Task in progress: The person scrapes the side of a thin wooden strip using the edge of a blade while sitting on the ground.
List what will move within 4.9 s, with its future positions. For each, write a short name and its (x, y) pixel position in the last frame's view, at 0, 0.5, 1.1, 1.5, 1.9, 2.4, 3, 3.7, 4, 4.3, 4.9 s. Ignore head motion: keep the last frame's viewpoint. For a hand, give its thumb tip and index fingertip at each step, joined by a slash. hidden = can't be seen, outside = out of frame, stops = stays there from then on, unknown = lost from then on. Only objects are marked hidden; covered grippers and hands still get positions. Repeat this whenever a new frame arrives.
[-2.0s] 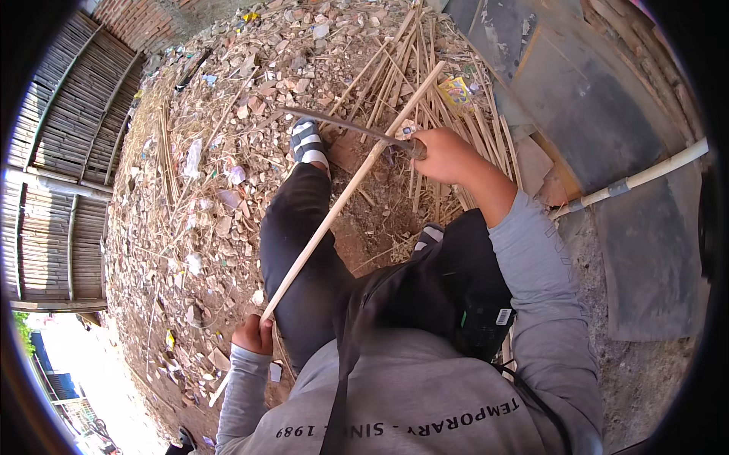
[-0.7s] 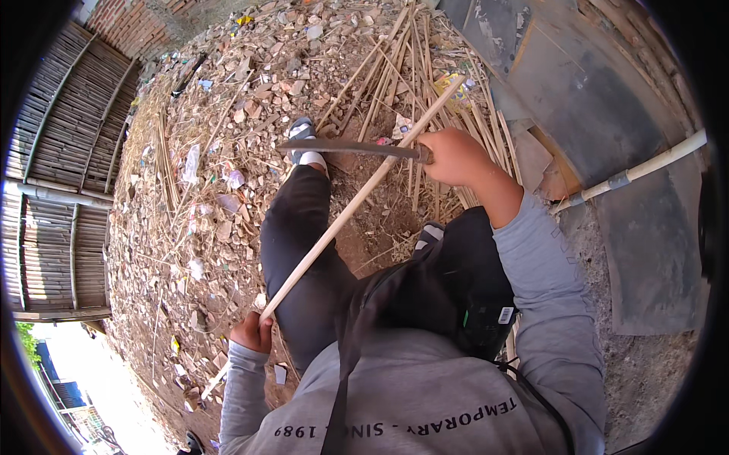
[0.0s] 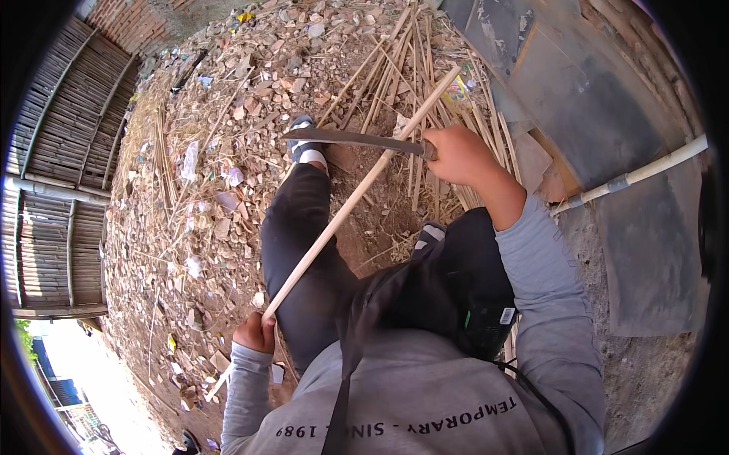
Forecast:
long dark machete: (364, 140) (423, 96) (411, 79) (380, 108) (355, 160) (359, 152) (357, 149) (382, 114) (369, 136) (347, 175) (352, 161)
long thin bamboo strip: (336, 222) (336, 222) (338, 217) (336, 202) (334, 203) (340, 226) (348, 203) (357, 192) (366, 185) (367, 189) (366, 192)
left hand: (270, 315)/(262, 324) (270, 312)/(262, 317) (270, 313)/(261, 320) (278, 311)/(270, 323) (285, 312)/(274, 320) (271, 343)/(260, 344) (289, 312)/(282, 322) (293, 312)/(286, 319) stops
right hand: (436, 157)/(434, 151) (451, 139)/(452, 133) (456, 126)/(459, 121) (444, 142)/(445, 134) (427, 169)/(424, 159) (433, 168)/(422, 154) (427, 166)/(426, 161) (429, 158)/(434, 151) (426, 167)/(429, 158) (421, 182)/(419, 173) (419, 182)/(417, 172)

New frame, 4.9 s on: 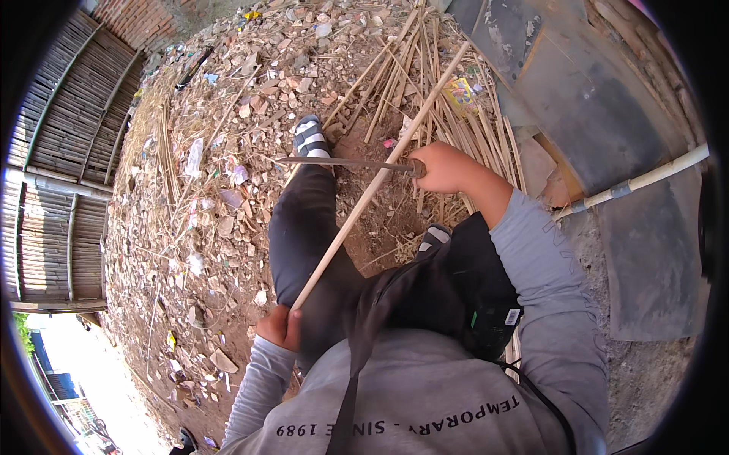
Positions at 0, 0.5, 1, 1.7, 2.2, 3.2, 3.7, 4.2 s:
long dark machete: (355, 163) (360, 150) (356, 174) (412, 70) (417, 109) (350, 165) (351, 162) (379, 115)
left hand: (298, 310)/(287, 322) (296, 312)/(284, 322) (295, 312)/(283, 323) (298, 313)/(286, 323) (294, 332)/(283, 342) (293, 324)/(282, 332) stops
right hand: (422, 184)/(419, 174) (426, 174)/(422, 163) (425, 181)/(422, 170) (421, 146)/(423, 142) (427, 144)/(430, 131) (413, 178)/(418, 166) (416, 174)/(422, 163) (433, 156)/(438, 149)

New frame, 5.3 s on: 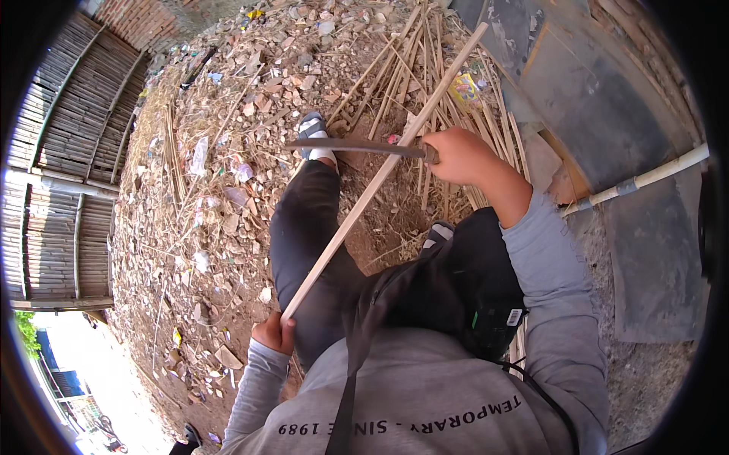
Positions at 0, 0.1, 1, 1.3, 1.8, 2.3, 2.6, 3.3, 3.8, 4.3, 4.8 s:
long dark machete: (364, 146) (362, 156) (359, 158) (358, 153) (364, 161) (364, 144) (356, 146) (350, 156) (359, 144) (351, 165) (351, 160)
right hand: (430, 166)/(436, 157) (430, 170)/(435, 159) (429, 167)/(430, 153) (429, 167)/(432, 155) (431, 176)/(434, 163) (436, 169)/(418, 152) (428, 169)/(424, 160) (427, 171)/(417, 157) (427, 166)/(430, 157) stops

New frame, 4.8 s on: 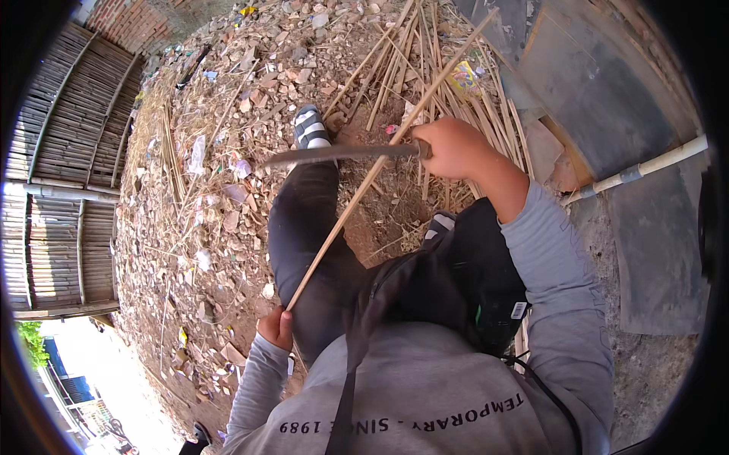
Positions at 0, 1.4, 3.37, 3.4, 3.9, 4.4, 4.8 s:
long dark machete: (347, 151) (368, 104) (373, 110) (366, 118) (379, 107) (391, 88) (373, 116)
right hand: (427, 156)/(426, 148) (436, 138)/(435, 131) (434, 147)/(437, 136) (433, 146)/(437, 135) (438, 150)/(437, 139) (450, 129)/(452, 122) (439, 143)/(442, 135)

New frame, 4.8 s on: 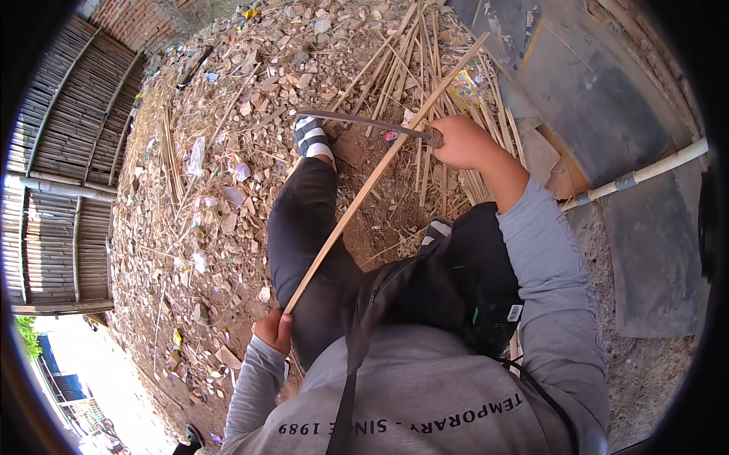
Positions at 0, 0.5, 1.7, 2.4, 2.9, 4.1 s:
long dark machete: (371, 123) (377, 114) (400, 96) (409, 80) (387, 91) (351, 164)
right hand: (436, 151)/(439, 142) (440, 145)/(446, 137) (453, 133)/(457, 125) (445, 133)/(451, 123) (438, 135)/(444, 128) (419, 174)/(420, 159)

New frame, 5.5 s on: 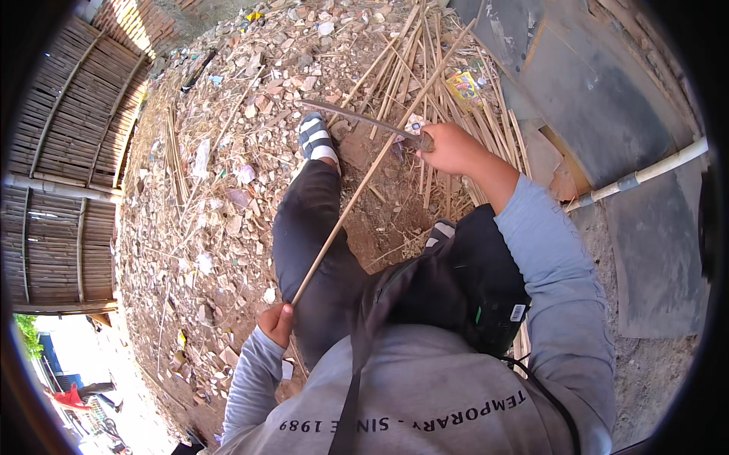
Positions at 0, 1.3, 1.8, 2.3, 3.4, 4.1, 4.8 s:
long dark machete: (371, 122) (350, 151) (361, 130) (355, 142) (386, 108) (351, 162) (344, 160)
left hand: (286, 304)/(292, 322) (292, 301)/(293, 317) (289, 302)/(292, 316) (289, 302)/(291, 316) (289, 301)/(290, 316) (288, 300)/(289, 321) (285, 296)/(284, 309)
right hand: (420, 152)/(422, 142) (417, 170)/(410, 155) (419, 155)/(425, 146) (415, 160)/(421, 150) (429, 147)/(435, 140) (418, 170)/(418, 155) (408, 165)/(411, 153)

